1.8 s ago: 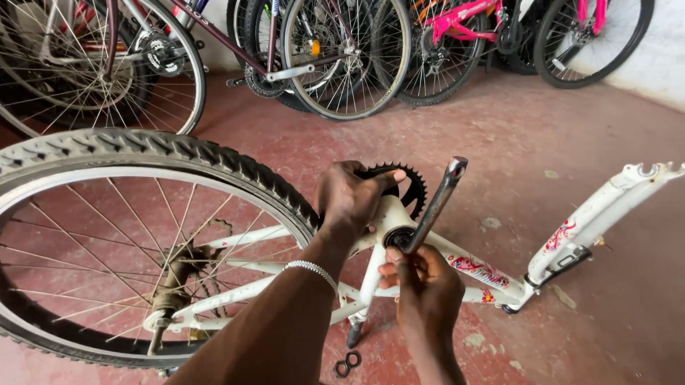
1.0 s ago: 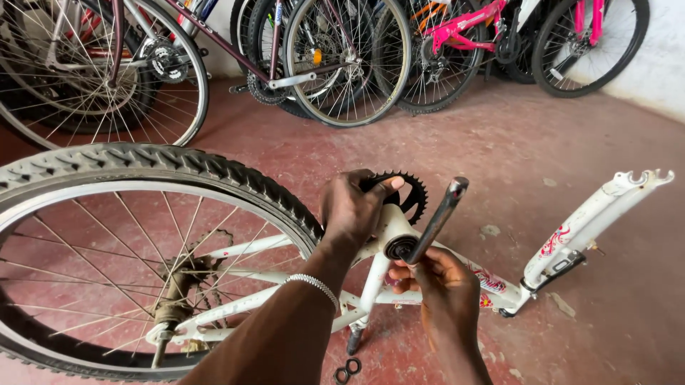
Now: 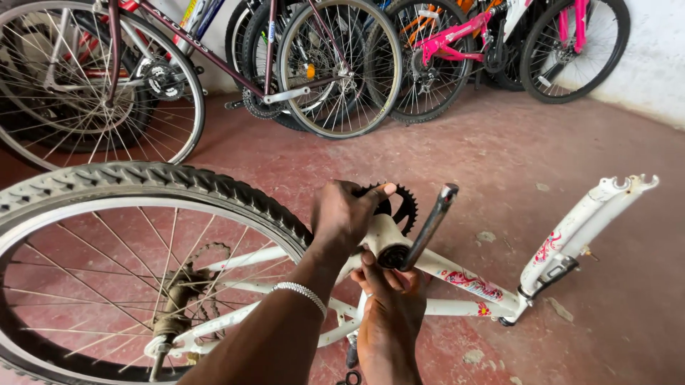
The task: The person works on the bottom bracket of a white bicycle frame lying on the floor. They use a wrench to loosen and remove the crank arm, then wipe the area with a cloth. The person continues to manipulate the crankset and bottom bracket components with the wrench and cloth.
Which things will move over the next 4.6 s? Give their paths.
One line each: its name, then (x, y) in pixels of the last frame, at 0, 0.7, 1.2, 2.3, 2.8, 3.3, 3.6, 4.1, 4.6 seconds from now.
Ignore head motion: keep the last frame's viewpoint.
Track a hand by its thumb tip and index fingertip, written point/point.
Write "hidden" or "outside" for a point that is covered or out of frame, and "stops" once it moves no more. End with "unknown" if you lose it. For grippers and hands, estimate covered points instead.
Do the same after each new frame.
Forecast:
left hand: (391, 190)/(370, 207) (385, 187)/(369, 206) (382, 184)/(354, 197) (383, 187)/(355, 198) (383, 188)/(357, 201) (383, 189)/(356, 200) (383, 190)/(359, 204) (381, 190)/(351, 199) (384, 190)/(358, 203)
right hand: (371, 262)/(389, 260) (391, 264)/(393, 262) (397, 275)/(393, 268) (397, 275)/(394, 267) (407, 262)/(400, 268) (382, 277)/(393, 262) (387, 279)/(396, 264) (383, 283)/(403, 255) (369, 272)/(392, 266)

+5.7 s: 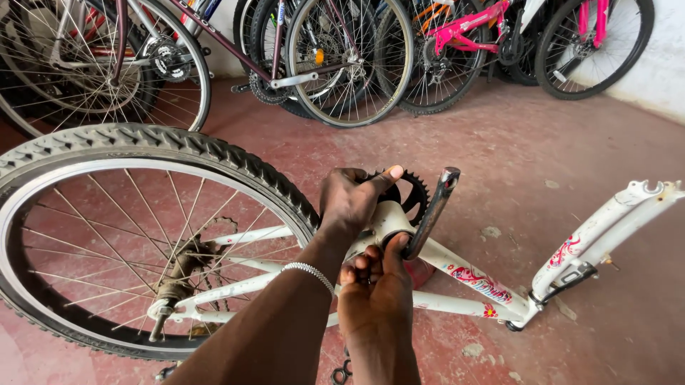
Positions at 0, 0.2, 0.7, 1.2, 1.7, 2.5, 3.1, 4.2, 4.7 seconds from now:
beige cloth rag: hidden hidden hidden hidden hidden hidden hidden (474, 323) (387, 300)
left hand: (398, 175)/(380, 197) (397, 174)/(377, 191) (400, 175)/(371, 183) (398, 173)/(368, 184) (396, 173)/(365, 181) (395, 170)/(370, 183) (398, 174)/(379, 195) (404, 180)/(379, 187) (409, 173)/(369, 177)
right hand: (407, 238)/(384, 244) (391, 247)/(370, 251) (415, 259)/(410, 248) (390, 260)/(396, 255) (411, 263)/(408, 252) (397, 285)/(389, 274) (333, 349)/(331, 340) (611, 277)/(595, 271) (426, 269)/(400, 265)

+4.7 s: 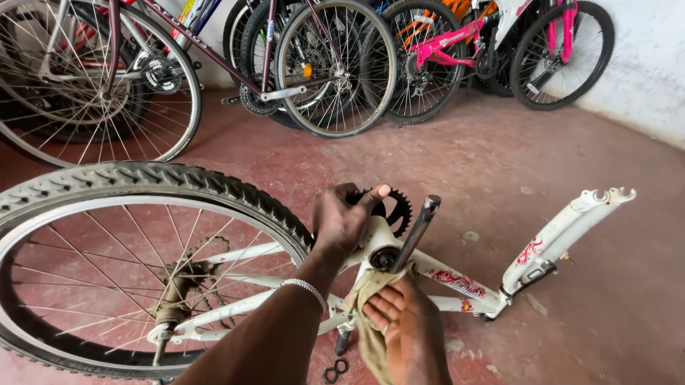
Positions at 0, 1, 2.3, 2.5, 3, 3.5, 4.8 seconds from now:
beige cloth rag: (369, 305) (384, 323) (384, 332) (396, 324) (357, 384) outside (367, 358)
crank arm with black chainring: (416, 233) (412, 229) (417, 237) (414, 230) (414, 229) (415, 229) (410, 220)
left hand: (386, 192)/(352, 194) (386, 195)/(356, 200) (364, 272)/(366, 200) (364, 269)/(364, 202) (356, 266)/(355, 201) (361, 257)/(360, 201) (354, 261)/(351, 192)
right hand: (403, 276)/(381, 273) (418, 265)/(416, 268) (414, 264)/(422, 277) (430, 252)/(432, 258) (397, 292)/(396, 293) outside (398, 338)/(390, 335)

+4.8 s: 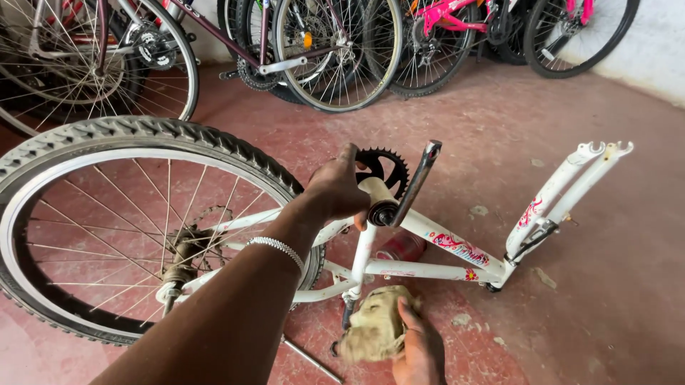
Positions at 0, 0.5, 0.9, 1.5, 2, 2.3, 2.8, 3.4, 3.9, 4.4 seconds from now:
beige cloth rag: (375, 324) (425, 303) (371, 272) (387, 263) (394, 260) (358, 265) (365, 263) (372, 274) (371, 236) (384, 248)
crank arm with black chainring: (416, 182) (418, 185) (417, 185) (422, 185) stops
left hand: (359, 224)/(355, 157) (358, 226)/(360, 170) (363, 227)/(361, 169) (358, 220)/(367, 169) (364, 222)/(362, 152) (353, 207)/(370, 166) (357, 215)/(362, 151) (360, 223)/(369, 169) (348, 198)/(369, 162) (360, 221)/(370, 173)
right hand: (405, 305)/(397, 302) (455, 273)/(459, 279) (412, 250)/(398, 235) (405, 217)/(386, 214) (404, 215)/(388, 221) (386, 233)/(376, 233) (389, 234)/(388, 246) (399, 245)/(394, 261) (382, 242)/(378, 245) (388, 260)/(389, 246)

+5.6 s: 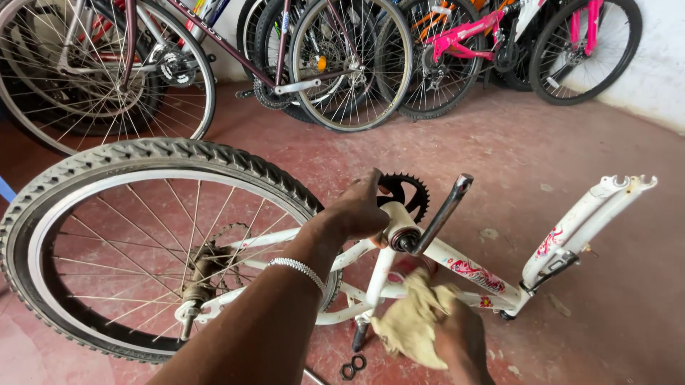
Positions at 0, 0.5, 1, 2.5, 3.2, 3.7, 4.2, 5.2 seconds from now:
beige cloth rag: (412, 319) (450, 347) (450, 347) (430, 369) (410, 364) (461, 360) (484, 329) (469, 264)
long thin metal rod tool: (316, 376) (316, 376) (368, 375) (461, 375) outside hidden outside (577, 337)
crank arm with black chainring: (443, 214) (449, 215) (452, 221) (446, 217) (444, 216) (443, 229) (443, 225) (444, 221)
left hand: (376, 235)/(379, 178) (380, 228)/(391, 195) (379, 235)/(386, 182) (380, 240)/(392, 195) (383, 232)/(388, 178) (388, 251)/(385, 196) (398, 246)/(393, 196) (397, 243)/(392, 195)

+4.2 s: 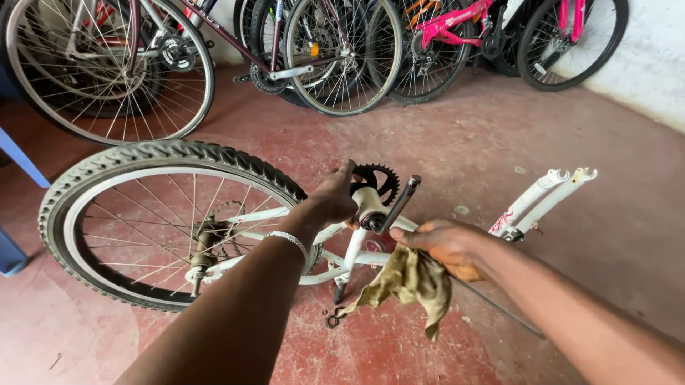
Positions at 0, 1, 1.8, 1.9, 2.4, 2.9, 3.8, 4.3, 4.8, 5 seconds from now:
beige cloth rag: (412, 280) (422, 236) (424, 244) (427, 247) (476, 304) (448, 318) (384, 350) stops
long thin metal rod tool: (476, 291) (442, 272) (437, 262) (449, 265) (517, 289) (390, 319) (387, 284) (404, 286) (420, 279) (419, 287)
left hand: (362, 220)/(360, 179) (360, 218)/(359, 178) (363, 221)/(362, 176) (364, 224)/(360, 177) (364, 224)/(361, 176) (351, 217)/(358, 170) (350, 214)/(358, 171) (350, 214)/(364, 178) (354, 208)/(363, 173) (359, 211)/(363, 171)
right hand: (396, 235)/(410, 251) (437, 193)/(445, 202) (437, 211)/(438, 224) (439, 204)/(442, 220) (468, 262)/(478, 270) (389, 323)/(410, 347) (385, 246)/(364, 243) (393, 244)/(385, 243) (403, 229)/(396, 240) (395, 243)/(389, 259)

